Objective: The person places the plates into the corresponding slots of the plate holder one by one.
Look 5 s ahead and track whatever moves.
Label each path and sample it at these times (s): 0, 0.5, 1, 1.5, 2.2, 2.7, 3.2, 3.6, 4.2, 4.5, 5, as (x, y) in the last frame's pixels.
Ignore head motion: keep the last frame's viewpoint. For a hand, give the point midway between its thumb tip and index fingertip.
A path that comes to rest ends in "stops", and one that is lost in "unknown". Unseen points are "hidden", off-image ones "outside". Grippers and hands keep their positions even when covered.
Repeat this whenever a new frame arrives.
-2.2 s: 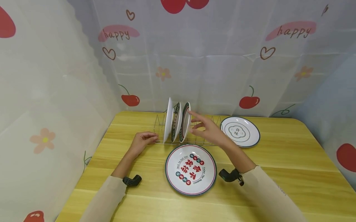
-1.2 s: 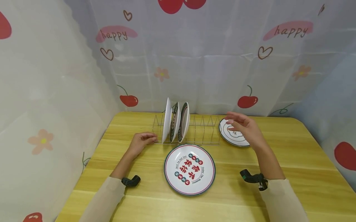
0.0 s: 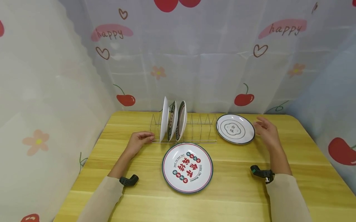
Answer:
white plate with dark rim and flower outline: (235, 129) (235, 129) (238, 127) (239, 126) (241, 123) (243, 118) (246, 113) (244, 112) (236, 113) (229, 114) (218, 117)
right hand: (257, 120) (254, 128) (255, 129) (255, 127) (258, 119) (260, 112) (265, 107) (264, 105) (254, 106) (245, 106) (235, 108)

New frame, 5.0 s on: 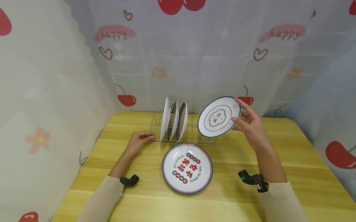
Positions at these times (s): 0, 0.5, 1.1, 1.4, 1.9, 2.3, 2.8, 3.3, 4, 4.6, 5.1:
white plate with dark rim and flower outline: (219, 117) (208, 115) (199, 116) (196, 117) (192, 120) stops
right hand: (235, 109) (220, 106) (207, 107) (202, 108) (196, 110) (194, 111) (195, 113) (203, 130) (206, 149) (206, 156) (206, 154)

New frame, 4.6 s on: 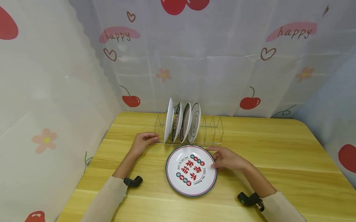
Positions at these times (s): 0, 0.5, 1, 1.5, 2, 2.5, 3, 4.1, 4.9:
white plate with red Chinese characters: (191, 171) (194, 171) (198, 171) (204, 171) (216, 161) (226, 151) (229, 142) (219, 116) (209, 115)
right hand: (210, 159) (210, 157) (212, 156) (216, 151) (228, 142) (244, 133) (249, 126) (232, 104) (214, 106)

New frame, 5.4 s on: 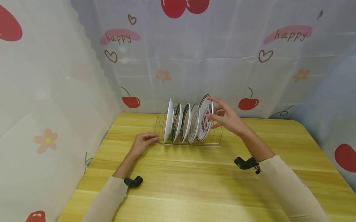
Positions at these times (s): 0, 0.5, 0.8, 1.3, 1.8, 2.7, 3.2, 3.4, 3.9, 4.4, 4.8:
white plate with dark rim and flower outline: (194, 123) (194, 123) (194, 123) (194, 123) (194, 123) (196, 123) (200, 123) (200, 122) (200, 123) (204, 122) (205, 120)
left hand: (159, 138) (159, 137) (159, 137) (159, 138) (159, 137) (160, 139) (163, 143) (158, 136) (157, 126) (159, 132) (161, 141)
right hand: (208, 107) (206, 110) (205, 111) (209, 111) (227, 116) (222, 127) (227, 124) (228, 119) (217, 126) (220, 124) (224, 121)

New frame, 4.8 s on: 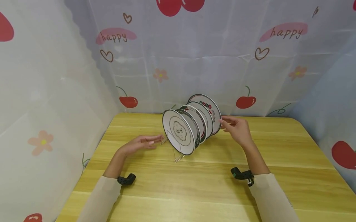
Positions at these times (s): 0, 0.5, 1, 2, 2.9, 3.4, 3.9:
white plate with dark rim and flower outline: (202, 118) (204, 118) (204, 118) (198, 112) (197, 112) (195, 110) hidden
white plate with red Chinese characters: (206, 113) (206, 113) (206, 113) (200, 106) (198, 105) (195, 104) hidden
left hand: (159, 140) (157, 129) (164, 114) (170, 119) (171, 115) (173, 119) unknown
right hand: (222, 120) (229, 114) (223, 125) (221, 118) (219, 126) (220, 124) unknown

